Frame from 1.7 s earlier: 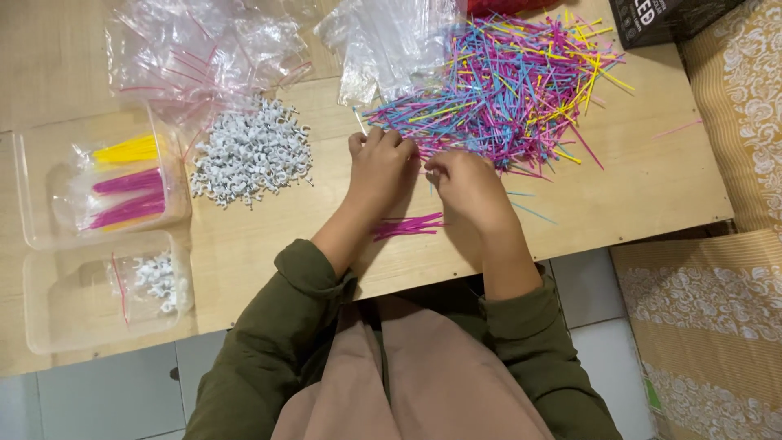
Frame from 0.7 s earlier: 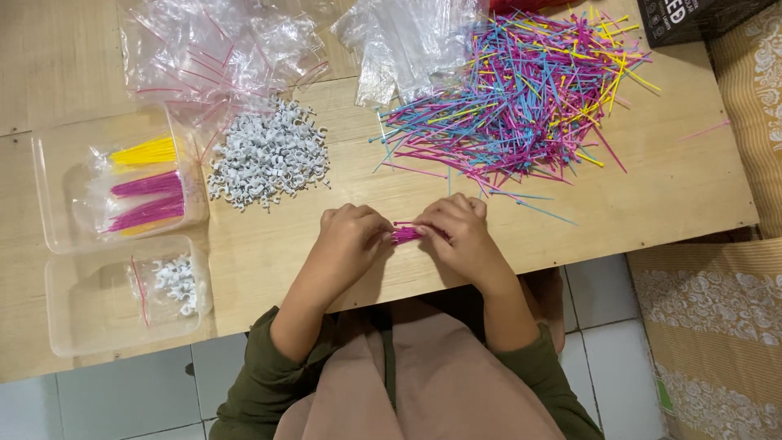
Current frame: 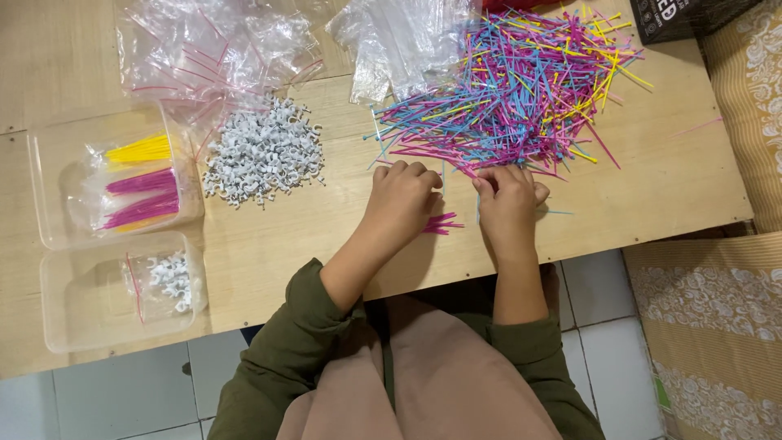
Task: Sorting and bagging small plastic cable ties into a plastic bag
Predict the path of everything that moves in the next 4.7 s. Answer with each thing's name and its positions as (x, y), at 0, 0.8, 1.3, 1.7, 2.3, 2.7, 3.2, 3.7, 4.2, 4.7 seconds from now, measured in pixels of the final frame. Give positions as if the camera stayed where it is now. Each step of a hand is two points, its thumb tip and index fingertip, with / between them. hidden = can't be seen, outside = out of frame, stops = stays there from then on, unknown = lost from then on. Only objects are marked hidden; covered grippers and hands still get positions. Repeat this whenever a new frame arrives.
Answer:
bundle of magenta cable ties: (439, 224) (408, 229) (409, 226) (416, 225) (416, 225) (416, 225) (414, 226) (417, 224) (417, 224) (406, 227)
left hand: (436, 198)/(436, 189) (419, 244)/(418, 234) (387, 218)/(386, 211) (384, 160)/(382, 150) (395, 156)/(399, 147) (431, 174)/(424, 141) (389, 228)/(388, 219) (403, 141)/(404, 133) (380, 138)/(375, 137) (384, 232)/(379, 229)
right hand: (476, 183)/(481, 179) (414, 237)/(412, 233) (420, 198)/(420, 192) (399, 159)/(400, 150) (443, 94)/(441, 107) (501, 123)/(495, 121) (433, 219)/(431, 203) (427, 144)/(414, 126) (434, 140)/(420, 124) (417, 229)/(416, 219)

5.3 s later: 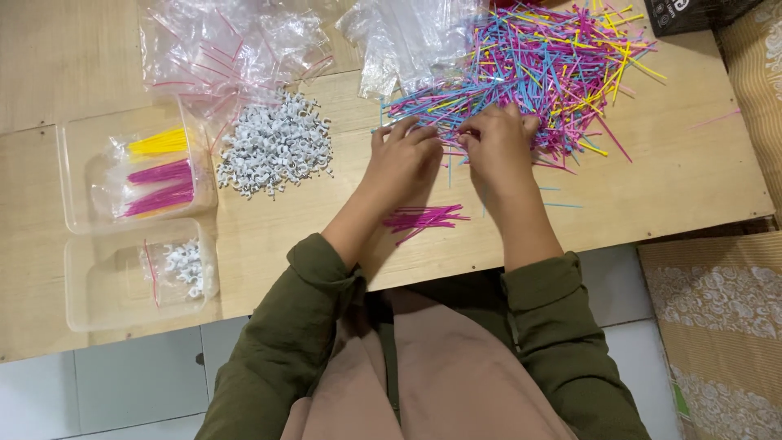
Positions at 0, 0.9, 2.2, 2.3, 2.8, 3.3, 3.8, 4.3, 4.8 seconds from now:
small clear plastic bag: hidden hidden hidden hidden hidden hidden (428, 76) (404, 155) (367, 235)
left hand: (436, 157)/(441, 147) (435, 186)/(445, 169) (392, 131)/(385, 109) (385, 114)/(378, 90) (405, 129)/(404, 105) (404, 133)/(404, 109) (412, 109)/(389, 77) (433, 210)/(422, 170) (374, 245)/(376, 256)
right hand: (460, 138)/(461, 134) (467, 163)/(477, 158) (416, 155)/(412, 137) (406, 139)/(403, 118) (410, 121)/(411, 89) (408, 127)/(407, 99) (473, 86)/(484, 81) (458, 161)/(466, 149) (379, 254)/(387, 234)

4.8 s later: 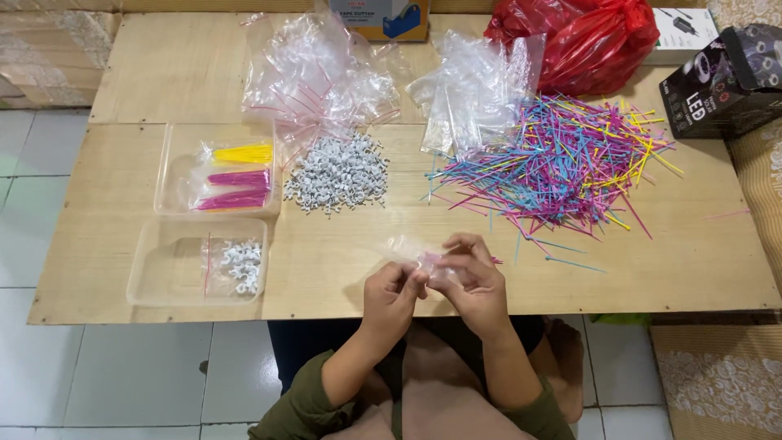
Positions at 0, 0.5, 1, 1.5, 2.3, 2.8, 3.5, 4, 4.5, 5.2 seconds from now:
small clear plastic bag: (418, 260) (392, 265) (404, 267) (394, 240) (415, 237) (404, 262) (406, 213) (405, 215) (400, 226) (397, 250)
left hand: (424, 270)/(422, 282) (370, 251)/(382, 240) (412, 289)/(405, 298) (397, 282)/(398, 283) (385, 265)/(378, 267) (363, 282)/(373, 286) (379, 245)/(368, 252) (395, 253)/(383, 263) (419, 269)/(409, 274) (359, 241)/(372, 237)
right hand: (426, 280)/(437, 262) (424, 285)/(410, 291) (420, 290)/(431, 267) (429, 272)/(430, 262) (435, 276)/(441, 268) (452, 284)/(457, 265) (440, 243)/(456, 252) (417, 253)/(413, 249) (435, 257)/(431, 234) (428, 269)/(410, 261)

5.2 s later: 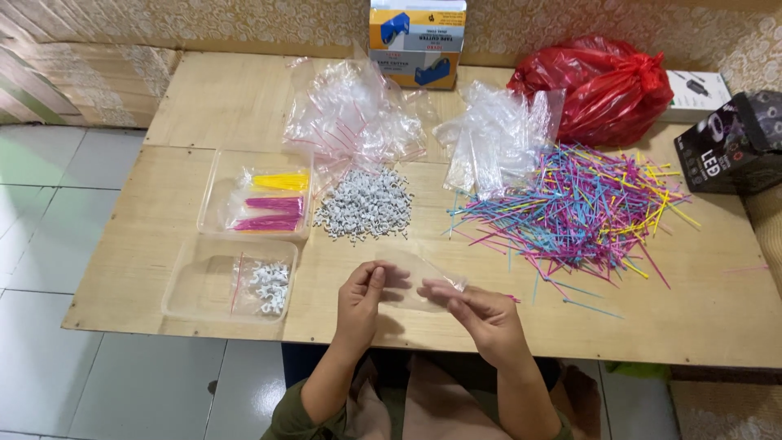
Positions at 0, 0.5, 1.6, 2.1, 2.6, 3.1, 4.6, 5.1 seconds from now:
small clear plastic bag: (418, 281) (416, 298) (418, 310) (401, 283) (405, 281) (411, 286) (398, 284) (422, 286)
single magenta cable tie: hidden hidden hidden hidden hidden hidden (495, 287) (425, 293)
left hand: (381, 270)/(393, 268) (385, 281)/(397, 278) (387, 288)/(405, 290) (360, 272)/(375, 274) (365, 269)/(378, 272) (372, 272)/(388, 274) (358, 277)/(372, 277) (379, 276)/(395, 276)
right hand: (448, 302)/(430, 293) (446, 336)/(427, 318) (434, 350)/(412, 327) (464, 313)/(452, 293) (462, 301)/(463, 294) (427, 297)/(428, 297) (519, 298)/(516, 297) (457, 289)/(456, 298)

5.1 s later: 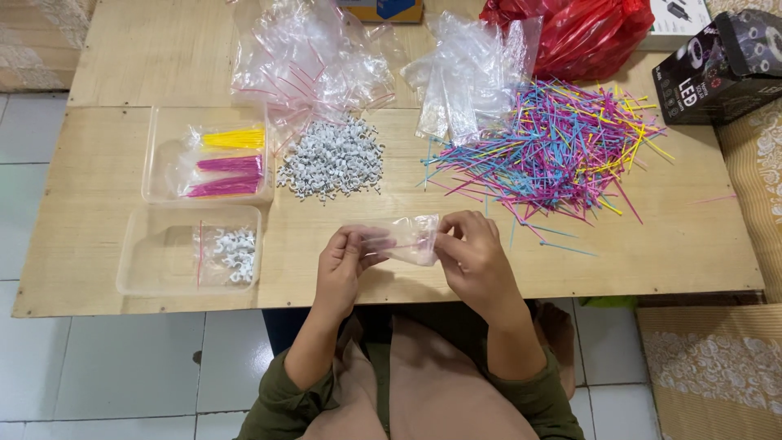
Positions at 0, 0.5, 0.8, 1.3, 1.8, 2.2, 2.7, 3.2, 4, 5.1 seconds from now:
small clear plastic bag: (398, 240) (369, 228) (371, 224) (374, 227) (398, 229) (376, 229) (373, 234) (376, 238) (387, 237) (369, 234)
single magenta cable tie: (401, 246) (386, 233) (394, 230) (394, 233) hidden hidden hidden hidden hidden hidden
left hand: (353, 233)/(370, 231) (323, 225)/(338, 226) (330, 216)/(346, 218) (332, 217)/(348, 220) (355, 215)/(372, 216) (331, 221)/(345, 223) (329, 226)/(342, 229) (332, 229)/(346, 232) (344, 226)/(359, 229) (328, 230)/(340, 231)
right hand: (434, 239)/(434, 248) (465, 250)/(467, 247) (473, 241)/(473, 240) (487, 244)/(485, 242) (443, 227)/(438, 230) (468, 252)/(469, 240) (478, 248)/(480, 249) (478, 249)/(478, 248) (469, 239)/(459, 239) (489, 244)/(486, 242)

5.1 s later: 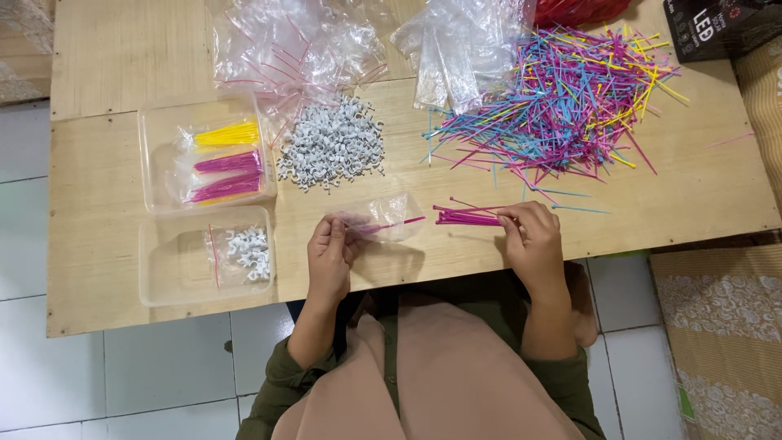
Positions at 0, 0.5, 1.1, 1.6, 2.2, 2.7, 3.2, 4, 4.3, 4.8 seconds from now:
small clear plastic bag: (379, 219) (409, 230) (372, 217) (376, 218) (389, 222) (373, 217) (381, 220) (371, 215) (374, 216) (381, 216)
single magenta cable tie: (477, 208) (415, 234) hidden hidden hidden hidden hidden hidden hidden hidden
left hand: (337, 220)/(350, 220) (367, 221)/(385, 222) (331, 219)/(342, 218) (337, 218)/(350, 218) (347, 219)/(362, 219) (331, 221)/(341, 220) (338, 223)/(349, 223) (329, 220)/(339, 219) (332, 219)/(342, 219) (337, 218)/(349, 216)
right hand: (501, 216)/(499, 215) (443, 231)/(445, 235) (484, 224)/(487, 221) (496, 218)/(490, 218) (457, 221)/(444, 218) (488, 222)/(492, 222) (505, 215)/(503, 218) (479, 228)/(484, 219) (485, 223)/(487, 221) (483, 220)/(483, 219)

